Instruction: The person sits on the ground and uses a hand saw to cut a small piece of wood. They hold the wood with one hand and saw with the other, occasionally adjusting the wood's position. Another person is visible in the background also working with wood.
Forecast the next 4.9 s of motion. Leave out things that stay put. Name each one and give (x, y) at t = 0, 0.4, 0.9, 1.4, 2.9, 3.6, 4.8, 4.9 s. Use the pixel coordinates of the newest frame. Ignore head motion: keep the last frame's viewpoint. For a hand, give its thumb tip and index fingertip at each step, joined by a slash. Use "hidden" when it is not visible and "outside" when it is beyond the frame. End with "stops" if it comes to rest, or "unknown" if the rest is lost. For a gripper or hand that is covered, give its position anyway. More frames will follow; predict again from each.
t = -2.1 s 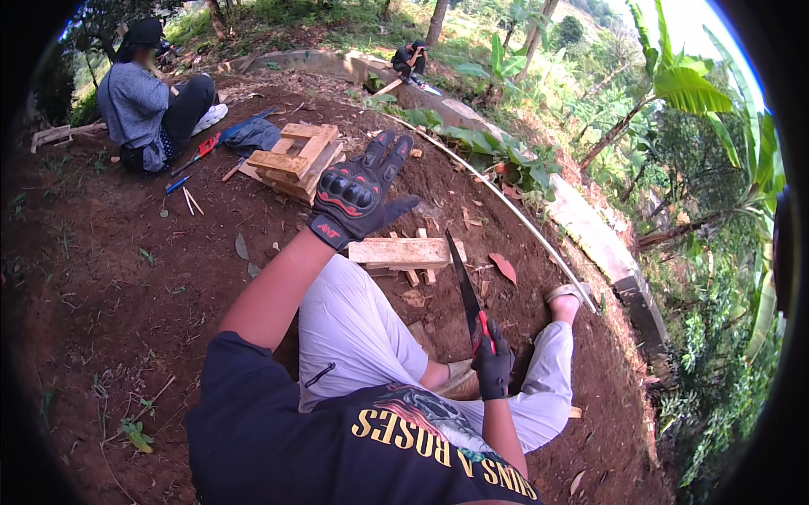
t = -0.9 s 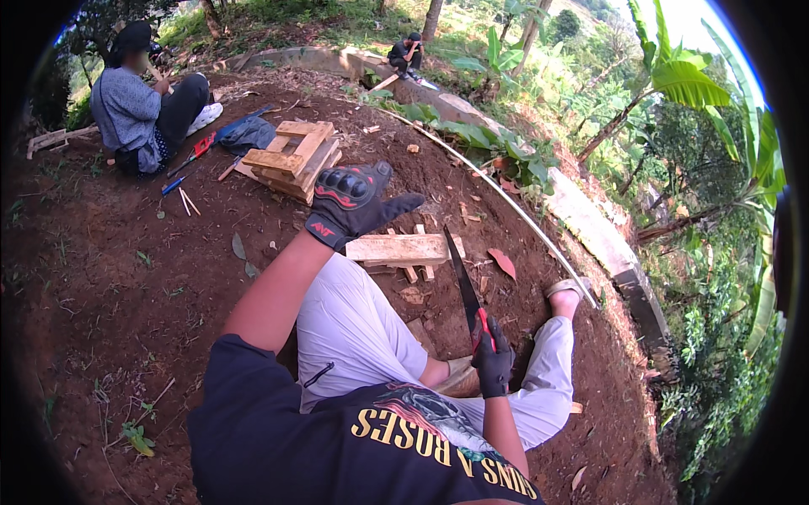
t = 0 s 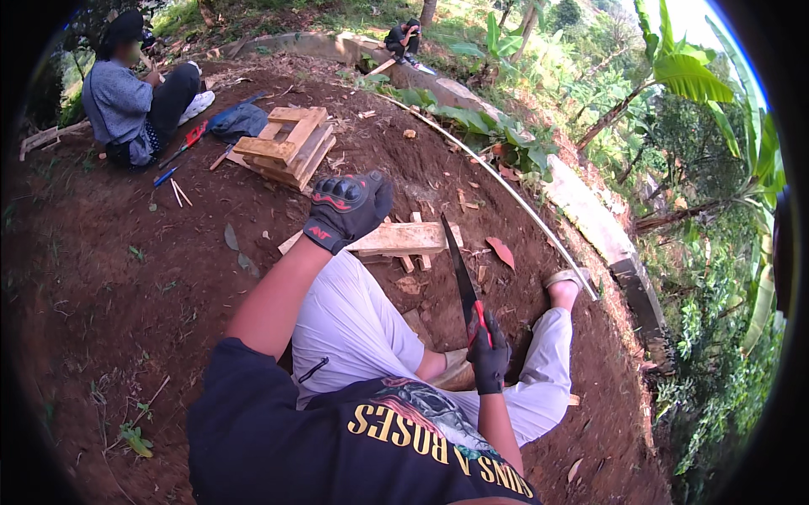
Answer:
hand saw with red handle: (466, 289) (466, 289) (461, 290) (465, 284) (451, 244) stops
left hand: (387, 188)/(375, 195) (427, 263)/(411, 229) (428, 264)/(422, 223) (428, 260)/(422, 226) (416, 230)/(440, 192) (424, 239)/(449, 197) (376, 175)/(406, 160) (389, 181)/(412, 170)
right hand: (482, 327)/(489, 311) (477, 334)/(484, 320) (470, 339)/(477, 323) (476, 332)/(484, 313) (455, 277)/(462, 262) (459, 279)/(464, 265) stops

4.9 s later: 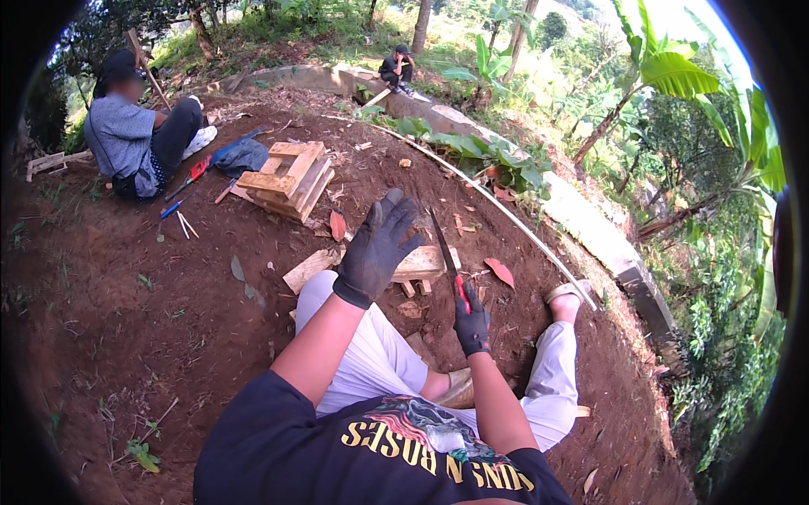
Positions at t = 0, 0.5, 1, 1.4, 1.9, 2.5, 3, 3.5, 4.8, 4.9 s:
hand saw with red handle: (451, 265) (449, 264) (448, 266) (460, 288) (461, 298) (444, 253) (464, 298) (444, 259) (470, 267) (471, 263)
left hand: (379, 209)/(402, 197) (429, 282)/(425, 243) (434, 283)/(424, 252) (434, 284)/(421, 252) (430, 283)/(419, 252) (431, 282)/(418, 252) (430, 281)/(418, 250) (430, 283)/(418, 253) (443, 293)/(433, 259) (447, 289)/(436, 257)
right hand: (459, 299)/(467, 284) (456, 300)/(462, 286) (458, 300)/(464, 288) (474, 320)/(482, 309) (475, 340)/(481, 327) (451, 283)/(456, 270) (477, 338)/(482, 321) (450, 294)/(454, 282) (477, 296)/(481, 285) (477, 294)/(481, 283)

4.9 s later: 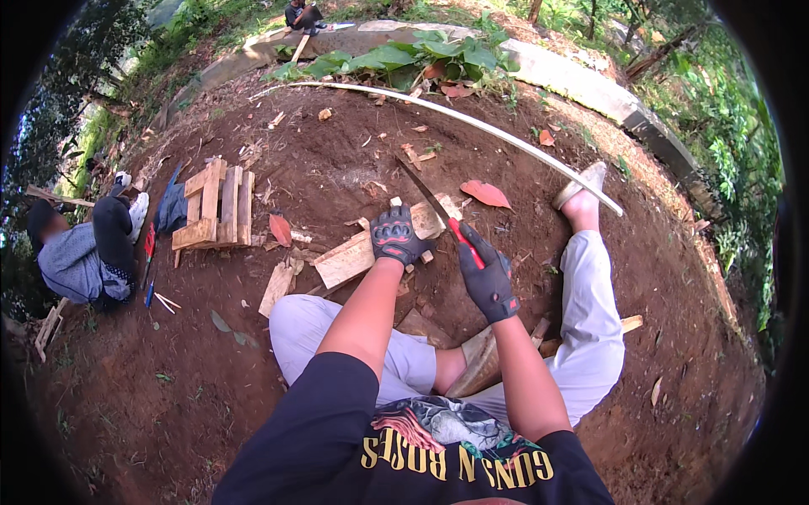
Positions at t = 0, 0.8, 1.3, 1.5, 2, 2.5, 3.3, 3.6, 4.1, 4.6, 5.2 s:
hand saw with red handle: (440, 211) (451, 224) (478, 265) (483, 276) (439, 206) (465, 255) (465, 252) (430, 194) (474, 278) (433, 202) (485, 286)
right hand: (461, 248)/(463, 229) (479, 259)/(477, 239) (510, 318)/(510, 299) (515, 330)/(516, 306) (468, 251)/(469, 232) (496, 309)/(497, 289) (493, 308)/(493, 286) (449, 235)/(451, 216) (494, 335)/(496, 309) (448, 243)/(450, 223) (509, 347)/(512, 322)

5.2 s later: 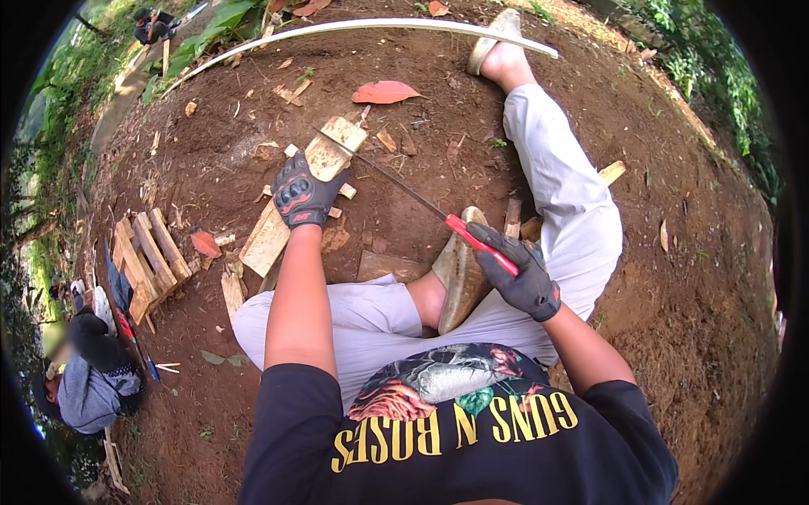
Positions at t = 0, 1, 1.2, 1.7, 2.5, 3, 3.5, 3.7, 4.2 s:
hand saw with red handle: (421, 201) (412, 197) (368, 162) (352, 152) (310, 124) (377, 168) (378, 166) (408, 189) (324, 129)
right hand: (480, 259)/(471, 228) (472, 251)/(462, 223) (423, 206)/(412, 181) (406, 197)/(399, 172) (350, 156)/(343, 134) (433, 211)/(424, 189) (436, 214)/(428, 190) (467, 238)/(459, 212) (373, 161)/(366, 141)

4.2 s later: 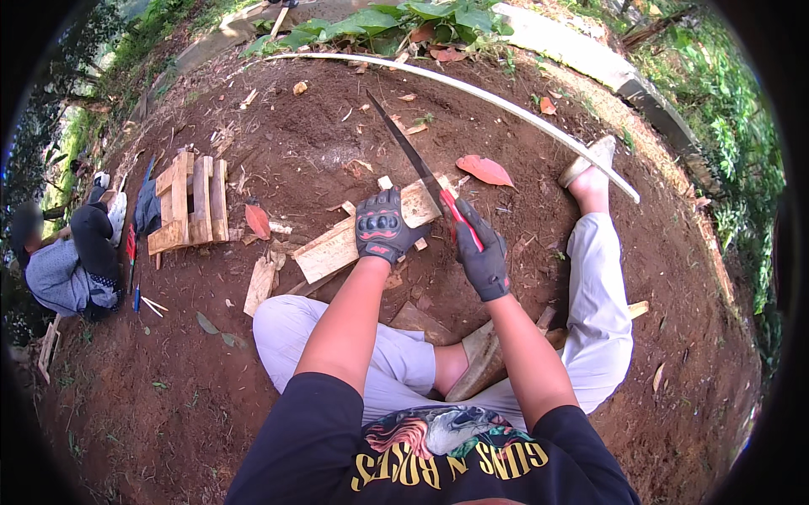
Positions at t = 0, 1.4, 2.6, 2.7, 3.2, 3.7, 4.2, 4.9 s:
hand saw with red handle: (429, 178) (474, 259) (421, 172) (420, 170) (477, 264) (461, 240) (438, 190) (473, 266)
left hand: (425, 226)/(395, 188) (429, 227)/(397, 189) (428, 226)/(398, 189) (428, 225)/(397, 187) (418, 228)/(387, 191) (411, 224)/(380, 185) (405, 223)/(379, 184) (414, 228)/(382, 186)
right hand: (459, 228)/(459, 208) (510, 324)/(512, 298) (442, 215)/(446, 191) (441, 214)/(445, 189) (492, 325)/(497, 292) (468, 304)/(473, 267) (444, 236)/(439, 205) (480, 330)/(486, 296)

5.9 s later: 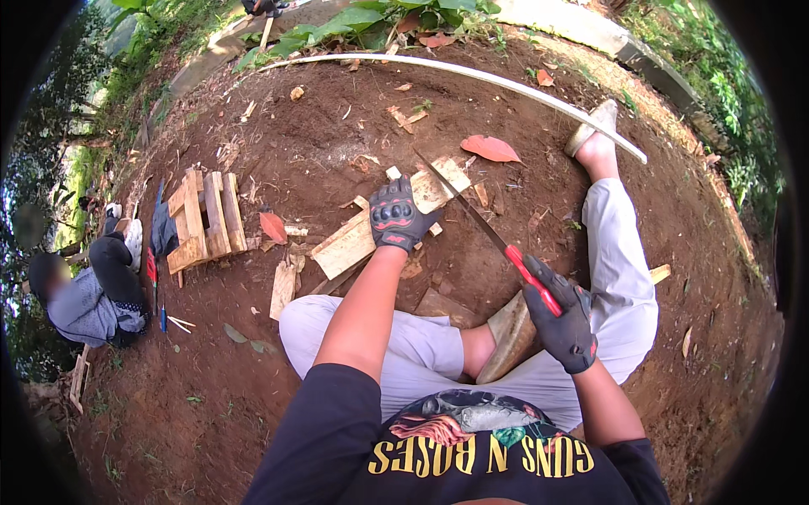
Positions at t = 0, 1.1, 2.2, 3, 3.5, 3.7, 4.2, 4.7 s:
hand saw with red handle: (490, 234) (435, 159) (508, 244) (437, 171) (440, 172) (455, 192) (469, 208) (457, 194)
right hand: (521, 288)/(520, 255) (465, 200)/(465, 176) (550, 312)/(551, 285) (463, 218)/(464, 189) (464, 224)/(468, 194) (489, 250)/(491, 222) (504, 254)/(503, 228) (492, 245)/(494, 219)

